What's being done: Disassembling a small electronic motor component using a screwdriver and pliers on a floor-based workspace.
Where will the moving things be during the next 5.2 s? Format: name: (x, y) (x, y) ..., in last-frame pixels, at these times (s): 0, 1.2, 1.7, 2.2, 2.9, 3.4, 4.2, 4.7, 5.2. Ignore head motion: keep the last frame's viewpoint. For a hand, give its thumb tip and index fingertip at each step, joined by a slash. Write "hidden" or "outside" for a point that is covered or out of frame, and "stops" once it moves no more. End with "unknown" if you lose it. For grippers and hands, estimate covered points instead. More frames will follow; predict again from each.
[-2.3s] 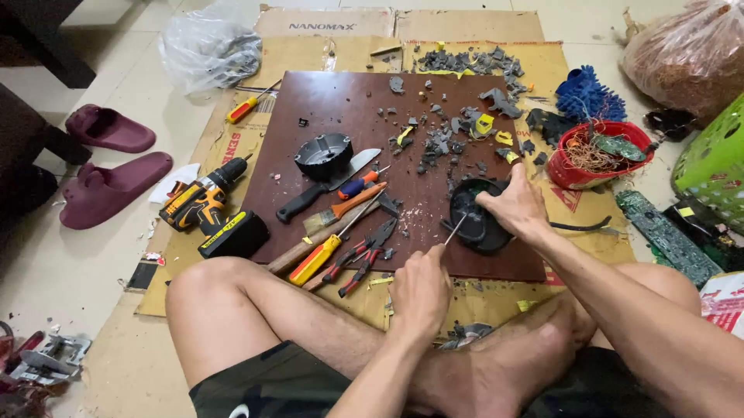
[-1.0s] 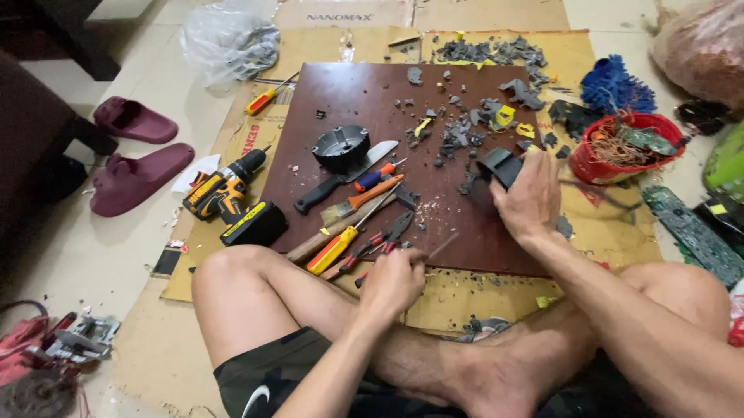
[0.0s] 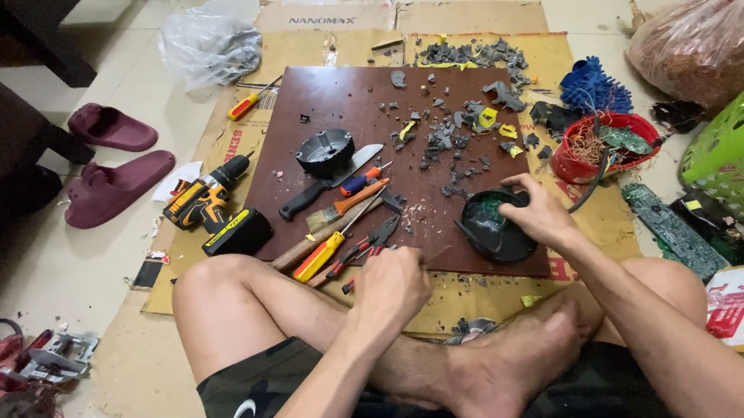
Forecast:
long screwdriver with blue handle: (425, 262) hidden (451, 225) (443, 216) (457, 233) (450, 251) (430, 228) (447, 231) (461, 245)
left hand: (417, 270)/(423, 275) (462, 246)/(465, 251) (446, 260)/(455, 252) (429, 253)/(440, 247) (450, 263)/(453, 267) (450, 261)/(453, 256) (425, 246)/(440, 244) (441, 245)/(445, 252) (455, 273)/(456, 270)
right hand: (496, 212)/(501, 184) (468, 210)/(472, 197) (485, 208)/(493, 208) (483, 210)/(490, 195) (484, 207)/(493, 197) (479, 200)/(492, 191) (485, 207)/(490, 197) (478, 211)/(485, 200) (486, 204)/(496, 198)

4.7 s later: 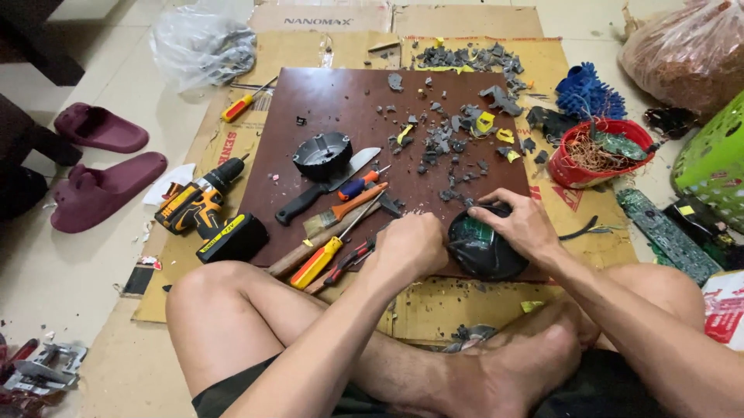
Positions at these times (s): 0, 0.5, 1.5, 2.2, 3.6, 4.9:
round black motor housing with circuit board and cable: (486, 242) (488, 238) (491, 240) (483, 251) (473, 281) (469, 261)
long screwdriver with blue handle: (445, 245) (459, 258) (387, 260) (432, 278) stops
red and black pliers: (353, 258) (353, 258) (372, 244) (386, 241) (433, 288) (465, 311)
left hand: (435, 250)/(438, 256) (449, 278)/(450, 274) (380, 264)/(376, 263) (371, 267)/(361, 248) (414, 286)/(408, 278) (437, 284)/(460, 276)
right hand: (471, 214)/(477, 203) (479, 207)/(488, 202) (473, 231)/(498, 221) (473, 215)/(485, 220) (453, 225)/(472, 242) (532, 227)/(511, 255)

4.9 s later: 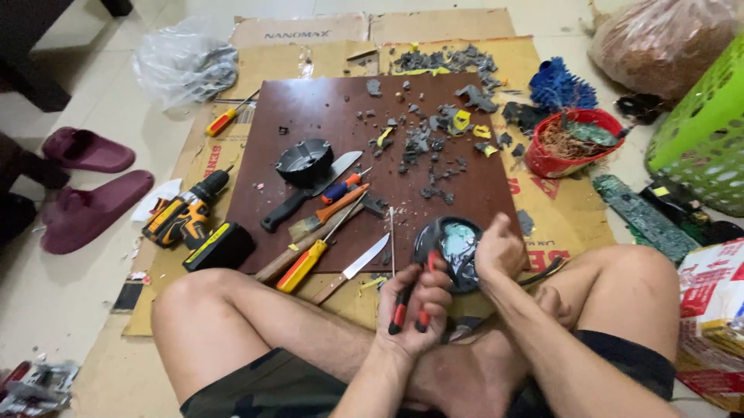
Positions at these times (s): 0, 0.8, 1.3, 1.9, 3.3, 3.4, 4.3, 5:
round black motor housing with circuit board and cable: (451, 252) (455, 198) (458, 197) (458, 197) (459, 196) (462, 196) (478, 210) (478, 217)
long screwdriver with blue handle: (393, 253) (393, 253) (393, 253) (393, 253) (393, 253) (393, 253) (386, 256) (372, 249)
red and black pliers: (418, 284) (423, 265) (428, 275) (357, 261) (332, 243) (334, 241) (333, 250) (333, 250)
left hand: (412, 272)/(433, 263) (424, 290)/(434, 275) (433, 301)/(432, 295) (371, 270)/(365, 271) (348, 260)/(349, 261) (347, 261)/(348, 261) (400, 285)/(384, 277) (388, 269)/(386, 274)
right hand: (506, 214)/(491, 244) (480, 183)/(485, 191) (471, 230)/(475, 232) (457, 159)/(491, 170) (476, 180)/(492, 189) (485, 184)/(488, 195) (493, 155)/(493, 165) (479, 214)/(513, 215)

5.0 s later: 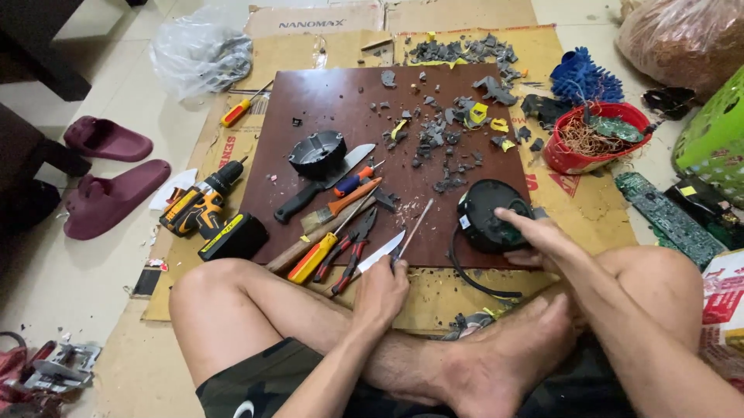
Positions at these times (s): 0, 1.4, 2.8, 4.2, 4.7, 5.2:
round black motor housing with circuit board and cable: (495, 216) (452, 224) (442, 234) (437, 228) (435, 227) (435, 239)
long screwdriver with blue handle: (402, 252) (383, 231) (400, 233) (382, 243) (392, 238) (382, 234)
left hand: (403, 266)/(400, 271) (385, 243)/(390, 246) (408, 250)/(410, 243) (390, 267)/(391, 258) (401, 265)/(403, 259) (385, 256)/(396, 251)
right hand: (498, 212)/(532, 215) (435, 210)/(459, 199) (445, 202)/(446, 207) (449, 194)/(450, 207) (452, 193)/(451, 204) (445, 210)/(444, 217)

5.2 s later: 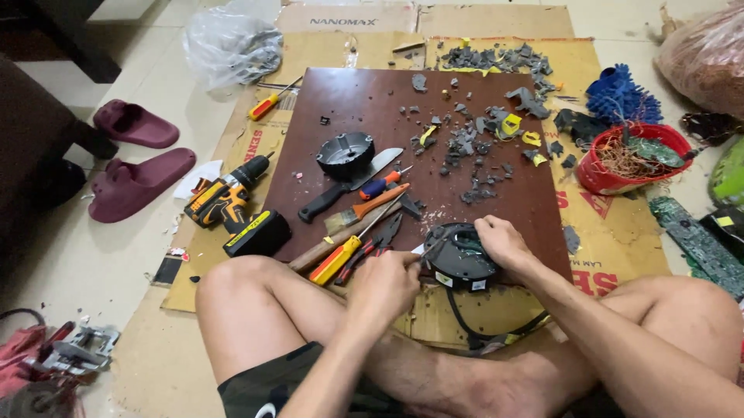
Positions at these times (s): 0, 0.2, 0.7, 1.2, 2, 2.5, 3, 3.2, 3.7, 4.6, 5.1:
round black motor housing with circuit board and cable: (462, 254) (461, 253) (464, 251) (471, 242) (470, 252) (471, 251) (470, 246) (469, 243) (460, 245) (473, 206) (496, 224)
long screwdriver with blue handle: (423, 255) (404, 257) (412, 254) (419, 252) (421, 248) (415, 255) (424, 257) (432, 260) (414, 261) (403, 263) (419, 254)
left hand: (415, 272)/(426, 267) (385, 269)/(393, 265) (409, 249)/(402, 248) (410, 274)/(417, 261) (417, 270)/(421, 259) (408, 266)/(417, 263) (419, 270)/(428, 264) (426, 278)/(428, 266) (415, 272)/(417, 263) (399, 281)/(403, 268) (416, 272)/(423, 261)
right hand: (475, 226)/(472, 232) (473, 223)/(471, 231) (472, 219)/(469, 226) (483, 210)/(480, 216) (477, 220)/(472, 227) (474, 216)/(471, 226) (475, 213)/(473, 222) (476, 206)/(476, 217) (468, 241)/(510, 238) (478, 200)/(495, 187) (489, 213)/(492, 195)

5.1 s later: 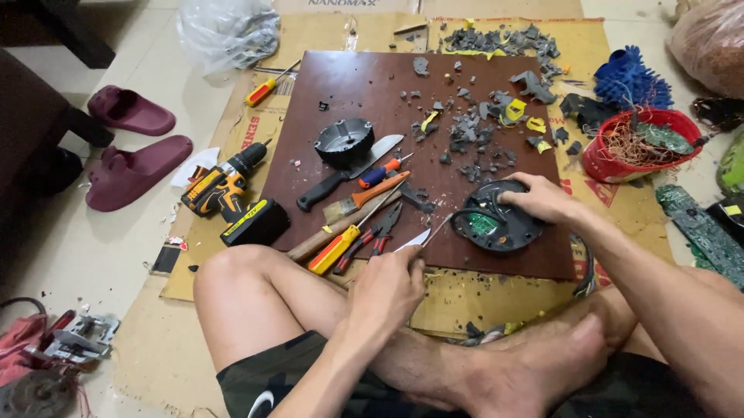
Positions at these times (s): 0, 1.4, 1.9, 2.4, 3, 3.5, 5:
long screwdriver with blue handle: (421, 247) hidden (463, 265) (462, 263) (452, 236) (451, 246) (464, 258)
left hand: (418, 266)/(425, 254) (486, 242)/(480, 246) (448, 283)/(456, 269) (458, 282)/(457, 266) (448, 224)/(451, 230) (439, 251)/(446, 254) (459, 272)/(465, 269)
right hand: (494, 205)/(498, 186) (501, 189)/(503, 181) (515, 182)/(520, 185) (524, 179)/(534, 184) (521, 184)/(526, 188) stops

